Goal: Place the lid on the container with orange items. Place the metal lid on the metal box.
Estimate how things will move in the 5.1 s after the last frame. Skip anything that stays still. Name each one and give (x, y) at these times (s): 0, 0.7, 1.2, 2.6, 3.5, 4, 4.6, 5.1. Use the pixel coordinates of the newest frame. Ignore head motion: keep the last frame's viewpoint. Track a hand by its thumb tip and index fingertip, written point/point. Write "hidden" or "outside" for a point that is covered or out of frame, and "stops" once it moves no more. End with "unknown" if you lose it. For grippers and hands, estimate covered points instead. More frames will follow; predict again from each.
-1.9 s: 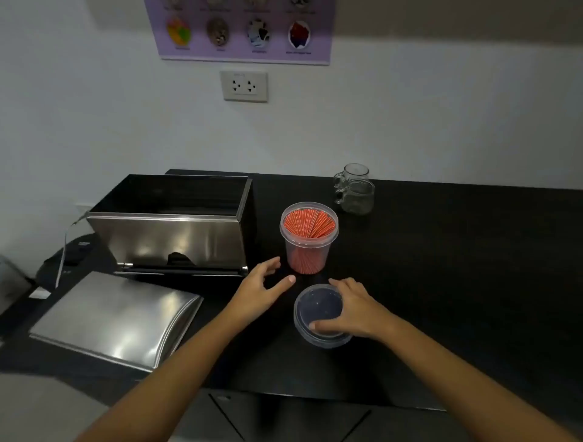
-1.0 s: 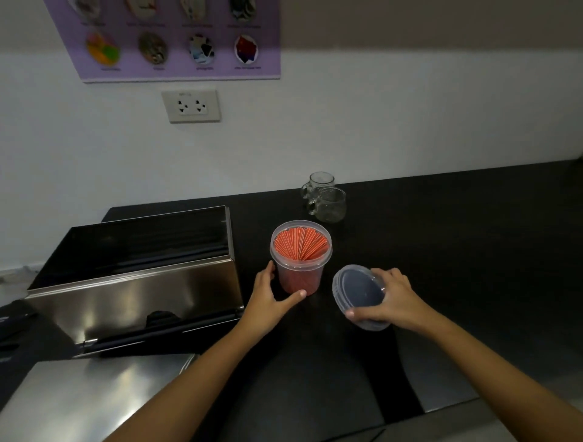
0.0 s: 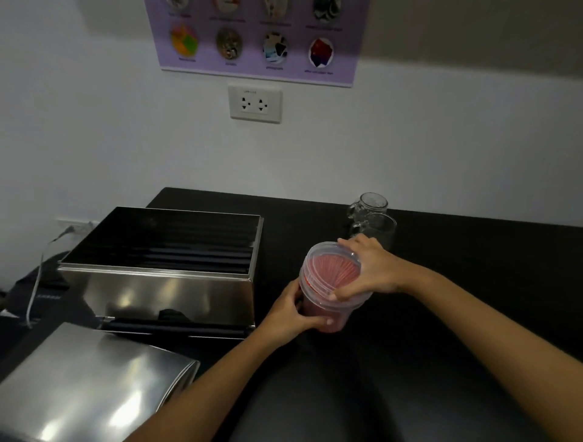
curved stainless steel lid: (91, 387) (91, 387) (91, 387) (91, 387) (91, 387) (91, 387) (91, 387) (100, 395)
left hand: (335, 326)/(313, 278) (329, 324)/(312, 279) (328, 322)/(312, 279) (331, 319)/(317, 281) (334, 322)/(307, 290) (304, 356)/(303, 338) (117, 423)/(126, 409) (23, 395)/(28, 363)
right hand: (327, 297)/(333, 235) (323, 300)/(328, 238) (314, 300)/(337, 248) (333, 308)/(329, 242) (335, 310)/(335, 242) (322, 299)/(341, 250) (191, 386)/(216, 331) (161, 399)/(191, 363)

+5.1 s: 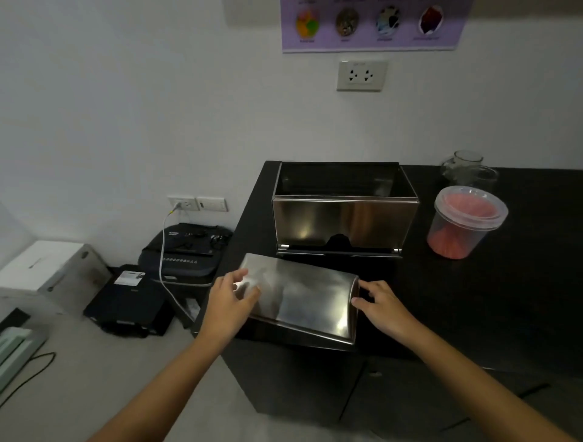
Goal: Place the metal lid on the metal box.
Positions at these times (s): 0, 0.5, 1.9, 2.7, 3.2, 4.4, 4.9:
curved stainless steel lid: (296, 297) (302, 299) (327, 302) (340, 289) (351, 215) (347, 169) (344, 177)
left hand: (261, 287)/(250, 271) (259, 287)/(243, 276) (290, 295)/(262, 282) (301, 290)/(272, 264) (307, 211)/(278, 194) (300, 159)/(282, 161) (303, 163)/(282, 163)
right hand: (350, 295)/(356, 277) (352, 295)/(360, 289) (382, 299)/(380, 291) (406, 292)/(411, 270) (422, 206)/(425, 190) (393, 144)/(396, 147) (390, 155)/(392, 161)

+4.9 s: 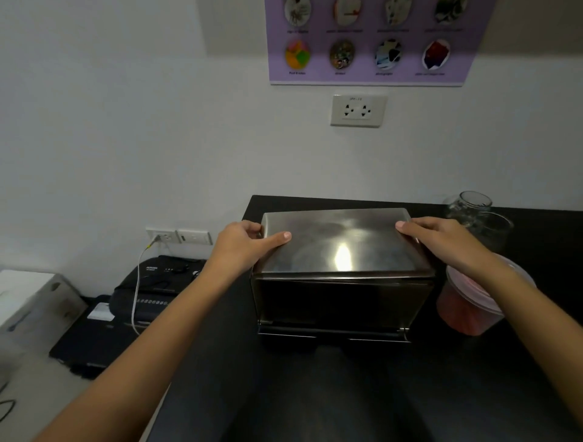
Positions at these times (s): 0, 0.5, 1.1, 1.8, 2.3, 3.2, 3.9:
left hand: (289, 229)/(264, 223) (289, 229)/(263, 221) (274, 232)/(267, 227) (268, 259)/(260, 242) (268, 222)/(271, 227) (274, 218)/(276, 229) (284, 201)/(276, 189)
right hand: (395, 221)/(397, 222) (394, 220)/(400, 227) (400, 227)/(401, 227) (416, 262)/(406, 247) (406, 220)/(397, 226) (399, 217)/(395, 222) (407, 213)/(402, 217)

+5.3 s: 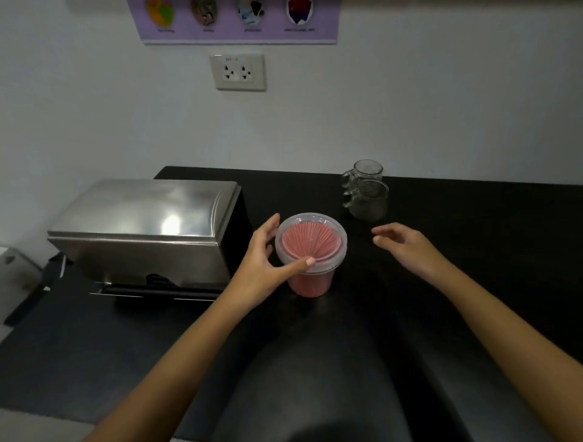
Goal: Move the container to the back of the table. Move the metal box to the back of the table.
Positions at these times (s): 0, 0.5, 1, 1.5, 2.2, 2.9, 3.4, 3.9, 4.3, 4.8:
clear round plastic lid: (311, 242) (310, 240) (312, 207) (312, 179) (316, 162) stops
clear plastic container of orange sticks: (311, 263) (310, 262) (312, 228) (311, 199) (316, 181) stops
left hand: (314, 265)/(282, 212) (317, 281)/(296, 236) (323, 241)/(301, 212) (323, 207)/(300, 186) (327, 188)/(306, 172) (330, 187)/(305, 175) (343, 206)/(322, 197) (331, 259)/(330, 251) (249, 330)/(259, 315) (92, 320)/(91, 311)
right hand: (371, 236)/(367, 228) (373, 257)/(378, 238) (381, 236)/(394, 219) (384, 235)/(397, 218) (384, 234)/(397, 217) (383, 233)/(396, 216) (386, 231)/(395, 220) (375, 249)/(380, 238) (307, 285)/(318, 271) (210, 291)/(255, 260)

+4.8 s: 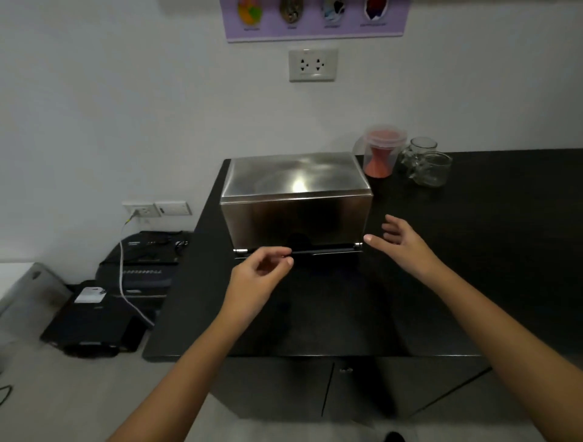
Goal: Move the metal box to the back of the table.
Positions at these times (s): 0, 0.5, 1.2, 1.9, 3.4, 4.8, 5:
curved stainless steel lid: (295, 176) (296, 176) (296, 164) (302, 140) (304, 119) stops
stainless steel dispenser box: (296, 214) (297, 215) (299, 200) (303, 171) (304, 147) stops
left hand: (292, 261)/(294, 251) (264, 223)/(228, 205) (271, 211)/(251, 202) (280, 171)/(259, 164) (282, 151)/(267, 142) (269, 161)/(259, 156) (292, 167)/(289, 164)
right hand: (365, 236)/(383, 214) (339, 225)/(368, 192) (341, 196)/(353, 162) (335, 173)/(347, 151) (331, 150)/(339, 141) (350, 150)/(358, 145) (376, 156)/(382, 155)

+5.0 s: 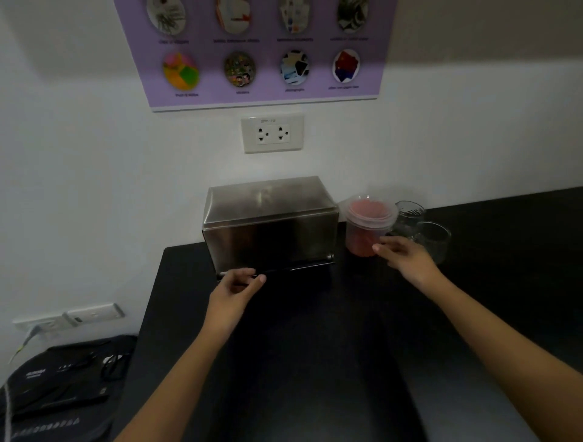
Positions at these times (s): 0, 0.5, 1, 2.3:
left hand: (263, 278)/(258, 273) (343, 258)/(338, 252) (354, 301)/(330, 287) (341, 310)/(325, 295)
right hand: (372, 248)/(375, 240) (415, 225)/(413, 221) (390, 205)/(389, 202) (387, 213)/(389, 211)

